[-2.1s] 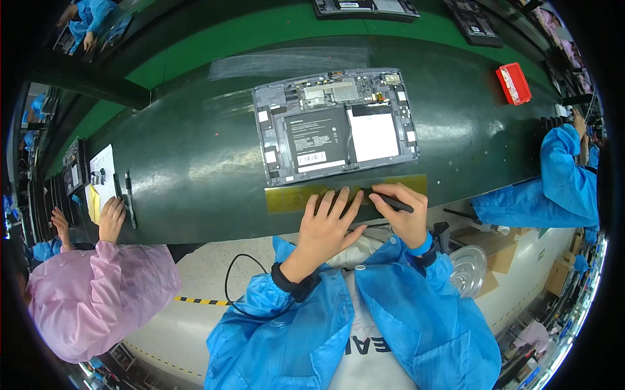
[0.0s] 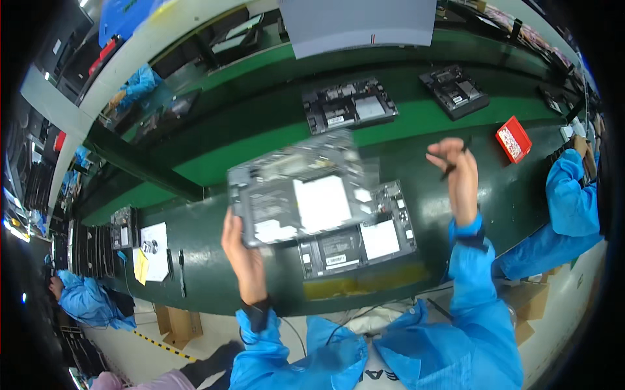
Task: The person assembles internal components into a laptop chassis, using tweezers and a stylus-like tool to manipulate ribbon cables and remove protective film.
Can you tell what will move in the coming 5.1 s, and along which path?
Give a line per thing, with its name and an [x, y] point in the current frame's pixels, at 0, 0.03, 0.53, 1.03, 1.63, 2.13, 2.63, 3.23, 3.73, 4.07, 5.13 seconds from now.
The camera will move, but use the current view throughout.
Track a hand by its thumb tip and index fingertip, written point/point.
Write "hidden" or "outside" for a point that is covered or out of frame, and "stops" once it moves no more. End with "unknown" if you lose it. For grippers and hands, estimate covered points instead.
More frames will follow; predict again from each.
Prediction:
black tweezers: [455, 160] [450, 150] [388, 104] [416, 109] [448, 221] [396, 228] [382, 221] [381, 221] [380, 220] [379, 221] [393, 213]
open laptop chassis: [301, 190] [284, 181] [241, 130] stops
open laptop chassis: [349, 105] [349, 105] [342, 112] [347, 123] [354, 231] stops
left hand: [240, 220]/[237, 206] [225, 209]/[225, 196] [259, 129]/[256, 122] [296, 146]/[284, 141] [349, 265]/[356, 247] [362, 253]/[364, 239] [362, 255]/[365, 238] [362, 257]/[365, 240] [362, 257]/[365, 240] [363, 257]/[365, 240] [364, 252]/[365, 234]
right hand: [440, 163]/[431, 160] [439, 140]/[429, 137] [374, 109]/[387, 109] [395, 119]/[406, 121] [446, 204]/[434, 200] [408, 231]/[410, 219] [389, 225]/[387, 214] [387, 227]/[385, 216] [387, 227]/[384, 216] [386, 226]/[384, 216] [385, 215]/[391, 214]

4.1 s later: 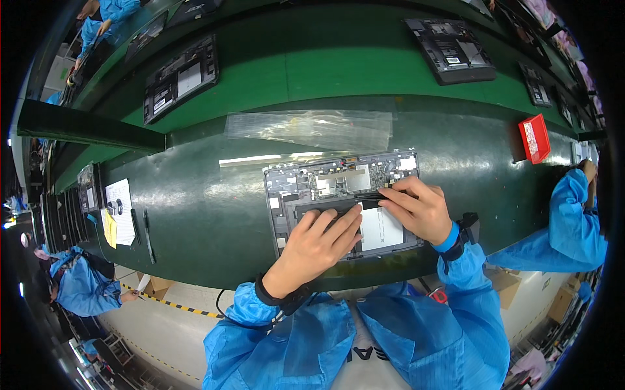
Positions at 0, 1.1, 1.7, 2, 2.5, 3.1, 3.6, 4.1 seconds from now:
black tweezers: [377, 197] [396, 190] [394, 188] [364, 167] [379, 215] [378, 259] [423, 275] [411, 268]
left hand: [351, 236]/[356, 218] [354, 232]/[357, 212] [354, 230]/[357, 210] [353, 230]/[359, 211] [349, 228]/[359, 210] [359, 273]/[365, 256] [381, 291]/[386, 274] [386, 289]/[391, 263]
right hand: [384, 204]/[384, 192] [386, 193]/[392, 190] [383, 192]/[389, 188] [369, 190]/[381, 166] [382, 197]/[369, 185] [382, 259]/[372, 237] [400, 275]/[404, 268] [400, 265]/[403, 255]

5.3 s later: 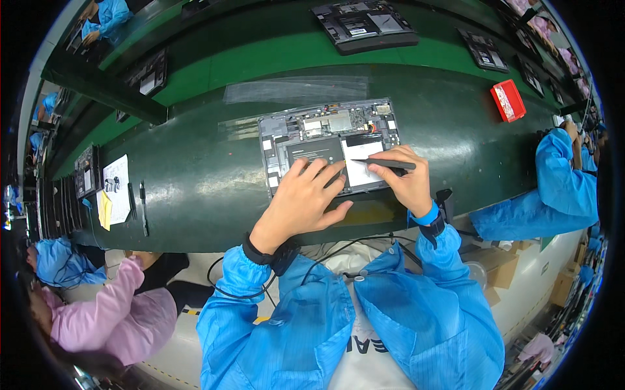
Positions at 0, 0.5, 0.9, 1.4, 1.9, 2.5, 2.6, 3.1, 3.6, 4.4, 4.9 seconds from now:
black tweezers: [385, 163] [410, 210] [400, 218] [445, 115] [382, 85] [405, 77] [419, 106] [409, 150] [396, 24] [499, 91] [438, 146]
open laptop chassis: [330, 148] [330, 148] [330, 148] [330, 148] [330, 148] [330, 148] [330, 148] [334, 145] [255, 69] [320, 20] [341, 4]
open laptop chassis with thick black base: [364, 25] [364, 25] [364, 25] [364, 25] [364, 25] [364, 25] [364, 25] [364, 25] [364, 25] [475, 61] [367, 140]
left hand: [343, 202]/[345, 177] [363, 244]/[372, 219] [369, 246]/[373, 214] [364, 159]/[366, 127] [369, 163]/[379, 139] [367, 160]/[371, 127] [329, 154]/[318, 119] [280, 161]/[254, 131] [188, 101]/[192, 89] [269, 17]/[263, 9] [283, 173]/[278, 151]
right hand: [373, 170]/[375, 160] [399, 211]/[401, 204] [388, 215]/[391, 202] [443, 119]/[446, 96] [378, 102]/[387, 56] [403, 85]/[399, 74] [422, 103]/[414, 103] [407, 158]/[404, 160] [383, 23]/[395, 27] [486, 85]/[493, 82] [421, 142]/[423, 132]

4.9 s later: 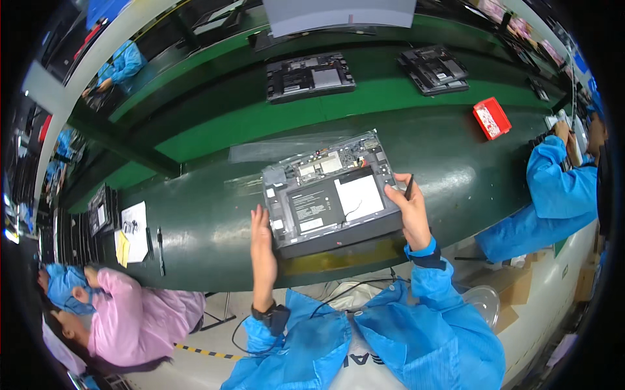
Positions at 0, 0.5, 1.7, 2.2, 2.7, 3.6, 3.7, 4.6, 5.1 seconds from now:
black tweezers: [408, 188] [435, 196] [360, 179] [361, 182] [361, 182] [366, 176] [367, 178] [369, 174] [354, 166]
left hand: [268, 224]/[267, 206] [337, 232]/[327, 222] [347, 221]/[343, 198] [347, 223]/[343, 200] [348, 224]/[345, 200] [351, 221]/[346, 197] [352, 221]/[346, 196] [348, 211]/[347, 193] [347, 207]/[347, 193]
right hand: [390, 187]/[393, 177] [429, 180]/[425, 175] [368, 185]/[367, 172] [365, 192]/[360, 177] [366, 190]/[361, 178] [373, 177]/[376, 170] [369, 177]/[376, 174] [364, 171]/[370, 165] [355, 178]/[353, 159]

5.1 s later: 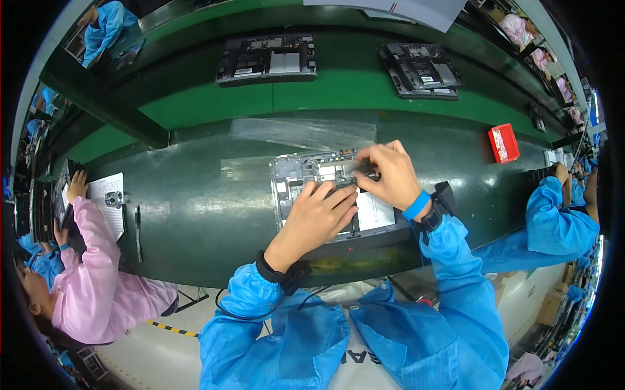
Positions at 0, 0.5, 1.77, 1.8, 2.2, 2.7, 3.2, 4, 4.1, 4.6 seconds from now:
black tweezers: [363, 168] [371, 203] [365, 265] [364, 266] [411, 253] [403, 199] [390, 203] [363, 260] [362, 262] [465, 228]
left hand: [352, 211]/[355, 196] [350, 209]/[356, 195] [343, 291]/[340, 265] [344, 291]/[341, 265] [339, 288]/[345, 266] [344, 250]/[356, 222] [346, 250]/[356, 223] [343, 297]/[342, 268] [343, 299]/[341, 269] [352, 282]/[356, 253]
right hand: [363, 180]/[363, 160] [372, 189]/[359, 179] [350, 263]/[353, 257] [349, 263]/[353, 257] [389, 256]/[396, 246] [388, 209]/[390, 198] [378, 210]/[381, 199] [348, 259]/[354, 254] [346, 259]/[352, 252] [458, 229]/[459, 212]

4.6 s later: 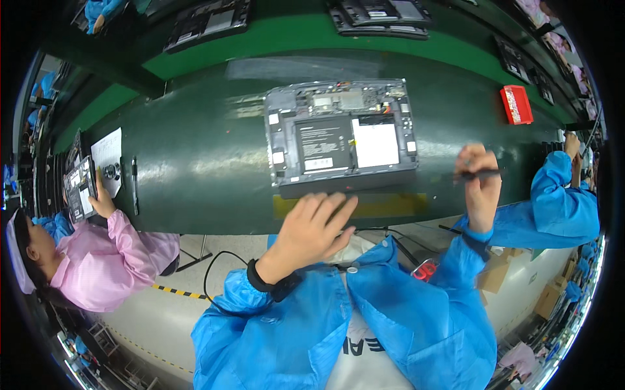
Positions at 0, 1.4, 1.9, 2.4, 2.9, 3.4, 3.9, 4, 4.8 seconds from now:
black tweezers: [475, 175] [420, 69] [410, 107] [494, 106] [474, 96] [462, 107] [447, 122] [437, 126] [497, 131]
open laptop chassis with thick black base: [341, 135] [341, 135] [348, 125] [436, 30] [440, 26] stops
open laptop chassis: [381, 11] [381, 11] [381, 11] [381, 11] [340, 5] outside [355, 115] [346, 117] [352, 131]
left hand: [350, 228]/[354, 194] [378, 149]/[388, 116] [276, 143]/[250, 111] [399, 3]/outside [296, 2]/[276, 13] outside [289, 111]/[269, 102] [284, 115]/[261, 105] [409, 198]/[422, 177]
right hand: [466, 173]/[468, 157] [409, 75]/[409, 66] [403, 109]/[410, 113] [497, 89]/[486, 91] [473, 82]/[463, 87] [524, 121]/[512, 117] [435, 111]/[423, 101] [422, 114]/[416, 104] [519, 133]/[504, 121]

